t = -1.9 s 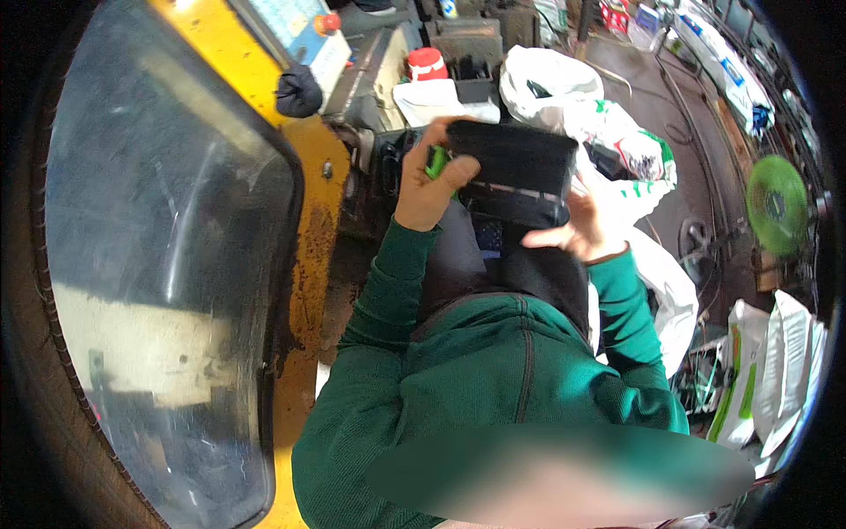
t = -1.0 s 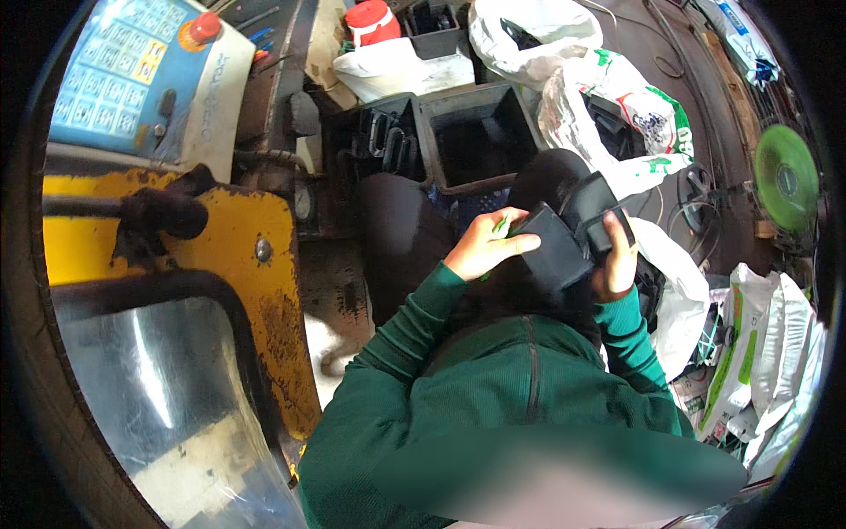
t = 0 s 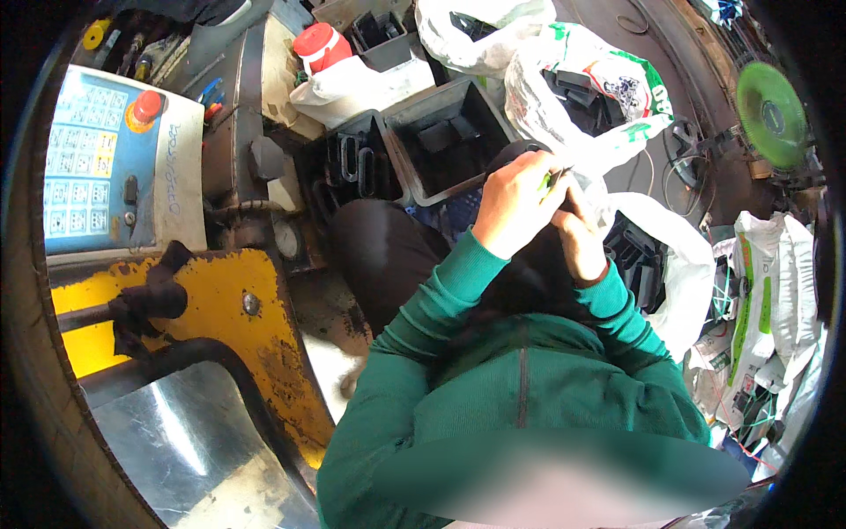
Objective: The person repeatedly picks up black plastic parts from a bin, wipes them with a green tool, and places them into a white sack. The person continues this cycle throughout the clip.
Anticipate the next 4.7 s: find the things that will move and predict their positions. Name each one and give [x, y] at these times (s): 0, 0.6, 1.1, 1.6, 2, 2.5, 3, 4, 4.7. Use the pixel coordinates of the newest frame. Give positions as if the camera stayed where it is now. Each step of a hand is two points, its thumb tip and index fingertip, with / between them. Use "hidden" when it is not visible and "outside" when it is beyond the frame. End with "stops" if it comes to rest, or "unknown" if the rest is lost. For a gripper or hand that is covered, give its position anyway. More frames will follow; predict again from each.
green utility knife: [549, 180] [463, 177] [474, 177] [497, 235] [493, 219] [447, 128] [405, 127] [427, 111] [528, 214]
black plastic sleeve with rim: [571, 198] [585, 181] [571, 189] [556, 188] [553, 188] [553, 195] [654, 239] hidden hidden
black plastic sleeve: [440, 136] [440, 136] [440, 136] [440, 136] [440, 136] [440, 136] [440, 136] hidden [543, 165]
left hand: [566, 179]/[558, 165] [448, 125]/[451, 124] [456, 102]/[467, 124] [506, 241]/[507, 216] [521, 231]/[517, 211] [464, 128]/[456, 123] [427, 125]/[406, 130] [437, 122]/[428, 117] [549, 215]/[531, 201]
right hand: [554, 216]/[558, 163] [611, 181]/[579, 142] [592, 170]/[581, 156] [571, 169]/[561, 164] [564, 164]/[558, 177] [561, 171]/[547, 185] [657, 223]/[647, 216] [606, 197]/[604, 170] [544, 200]/[548, 155]

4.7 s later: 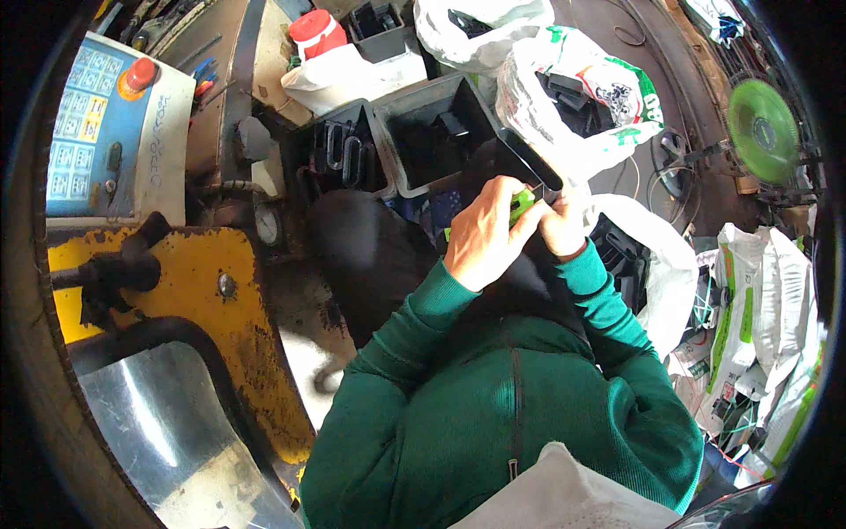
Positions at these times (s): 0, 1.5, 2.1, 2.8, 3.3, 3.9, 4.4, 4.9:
green utility knife: [513, 208] [435, 142] [441, 126] [465, 203] [516, 219] [422, 209] [427, 159] [418, 167]
black plastic sleeve: hidden hidden hidden [531, 212] [520, 178] [525, 182] [563, 170] hidden
left hand: [534, 209]/[517, 195] [445, 147]/[436, 143] [456, 132]/[447, 125] [490, 220]/[503, 193] [536, 219]/[516, 204] [473, 157]/[456, 159] [445, 159]/[435, 153] [449, 161]/[444, 147]
right hand: [529, 195]/[536, 151] [548, 171]/[570, 125] [504, 201]/[498, 166] [553, 206]/[536, 170] [522, 209]/[531, 163] [528, 199]/[534, 163] [594, 176]/[567, 158] [613, 133]/[606, 123]

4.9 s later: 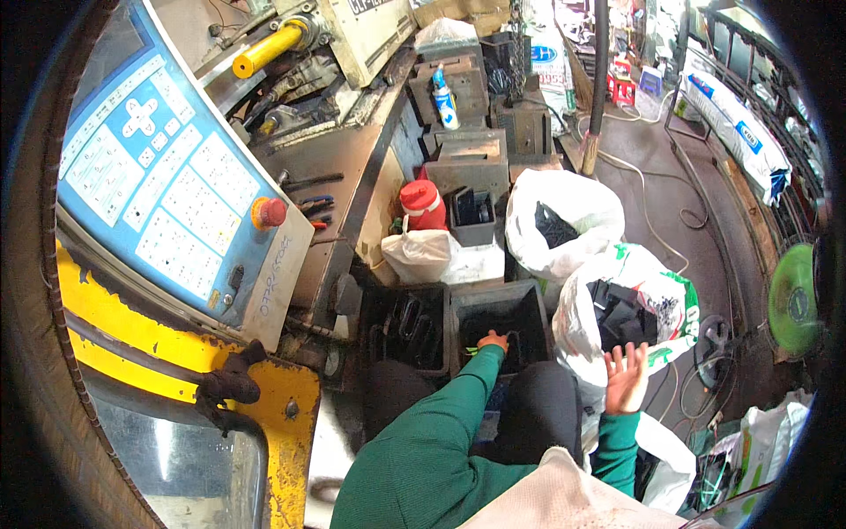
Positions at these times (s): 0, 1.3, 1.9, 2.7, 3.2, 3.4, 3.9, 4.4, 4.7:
green utility knife: [476, 349] [507, 432] [466, 397] [470, 339] [472, 312] [481, 366] [486, 366] [482, 323] [480, 333]
black plastic sleeve with rim: hidden [579, 430] [625, 441] hidden hidden hidden hidden hidden hidden
black plastic sleeve with rim: hidden hidden hidden hidden [504, 318] [539, 368] [588, 438] hidden hidden
left hand: [504, 351]/[504, 336] [532, 438]/[532, 420] [492, 380]/[495, 377] [481, 329]/[478, 332] [492, 324]/[487, 320] [509, 367]/[509, 356] [503, 363]/[507, 374] [485, 332]/[479, 330] [485, 331]/[474, 335]
right hand: [644, 359]/[644, 345] [575, 436]/[577, 416] [621, 450]/[631, 425] [546, 460]/[584, 418] [553, 447]/[585, 411] [566, 434]/[593, 398] [609, 452]/[622, 427] [562, 473]/[594, 432] [551, 456]/[598, 412]

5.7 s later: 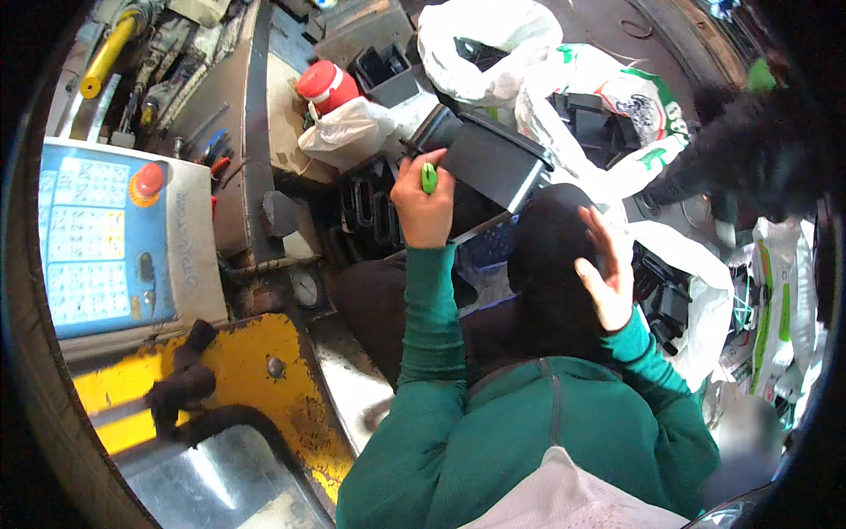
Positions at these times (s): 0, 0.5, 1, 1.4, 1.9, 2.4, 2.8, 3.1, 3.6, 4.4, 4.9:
green utility knife: [428, 179] [488, 292] [402, 280] [391, 303] [465, 291] [497, 296] [436, 235] hidden hidden [452, 230] [446, 285]
black plastic sleeve with rim: [494, 163] [567, 276] [564, 222] [514, 231] [607, 238] hidden hidden hidden hidden hidden hidden
black plastic sleeve with rim: [434, 132] [494, 238] [433, 233] [416, 245] [506, 244] [558, 262] [637, 257] hidden hidden hidden hidden
black plastic sleeve with rim: hidden hidden hidden hidden hidden hidden hidden hidden hidden [527, 199] [622, 252]
left hand: [440, 173]/[440, 157] [506, 281]/[499, 267] [438, 253]/[433, 233] [381, 261]/[391, 254] [439, 241]/[455, 250] [498, 247]/[524, 245] [437, 182]/[446, 177] [459, 176]/[455, 174] [496, 185]/[473, 179] [477, 208]/[469, 174] [471, 256]/[453, 222]
right hand: [578, 267]/[595, 214] [614, 274]/[593, 252] [572, 263]/[608, 206] [535, 260]/[533, 245] [610, 288]/[604, 284] [623, 334]/[638, 277] [634, 298]/[643, 254] [668, 330]/[681, 288] [572, 300]/[584, 252] [565, 263]/[569, 215] [649, 277]/[652, 242]

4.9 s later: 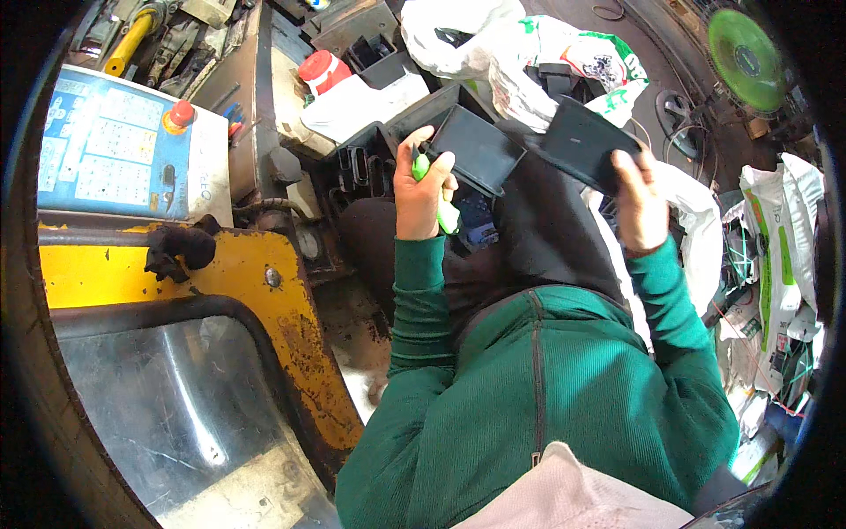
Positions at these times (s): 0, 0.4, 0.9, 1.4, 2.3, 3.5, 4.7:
green utility knife: [432, 189] [442, 194] [436, 171] [429, 180] [436, 181] [439, 142] [541, 239]
black plastic sleeve with rim: [476, 151] [481, 149] [497, 182] hidden hidden hidden hidden
black plastic sleeve with rim: hidden hidden hidden hidden hidden [462, 95] [525, 172]
left hand: [451, 160]/[434, 134] [447, 167]/[442, 135] [442, 156]/[446, 123] [458, 157]/[453, 161] [471, 167]/[466, 160] [463, 134]/[465, 135] [512, 172]/[520, 142]
right hand: [615, 160]/[613, 137] [647, 222]/[653, 187] [540, 174]/[532, 156] [641, 219]/[638, 186] [562, 221]/[570, 173] [538, 145]/[529, 119] [567, 216]/[551, 202]

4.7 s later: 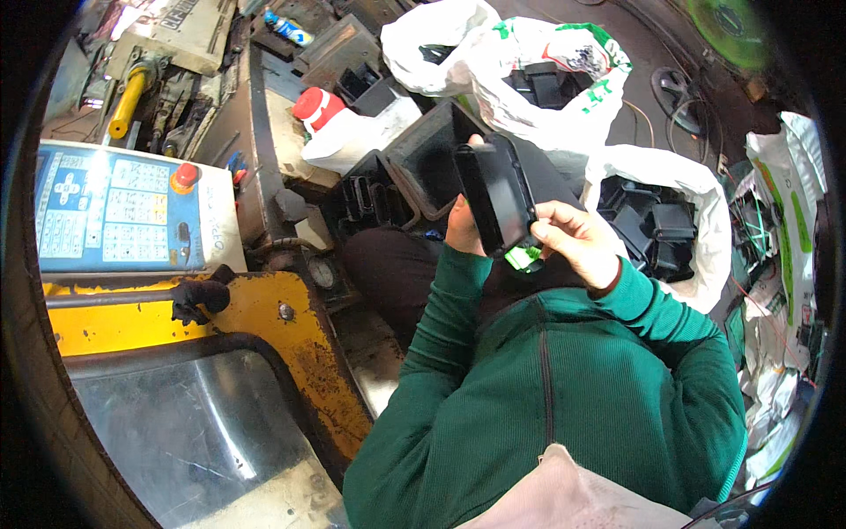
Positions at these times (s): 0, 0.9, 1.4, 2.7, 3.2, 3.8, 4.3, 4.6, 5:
green utility knife: [521, 255] [343, 242] [515, 188] [364, 226] [350, 240] [358, 237] [370, 233] [379, 230] hidden
black plastic sleeve with rim: [496, 193] [644, 239] hidden hidden hidden hidden hidden hidden hidden
black plastic sleeve with rim: hidden hidden [579, 184] [629, 217] hidden hidden hidden hidden hidden
black plastic sleeve with rim: hidden hidden hidden hidden hidden [320, 196] [338, 185] [377, 182] hidden
black plastic sleeve with rim: hidden hidden hidden hidden hidden [396, 203] [380, 192] [462, 113] [674, 270]
left hand: [482, 196]/[489, 163] [347, 200]/[347, 202] [517, 195]/[515, 186] [382, 196]/[381, 197] [391, 208]/[379, 204] [355, 202]/[346, 196] [327, 205]/[319, 199] [366, 182]/[373, 163] [492, 140]/[482, 127]
right hand: [541, 230]/[527, 217] [666, 259]/[668, 235] [591, 190]/[578, 179] [658, 235]/[660, 201] [557, 208]/[542, 188] [403, 236]/[403, 225] [379, 204]/[393, 193] [478, 128]/[495, 121] [678, 241]/[682, 226]

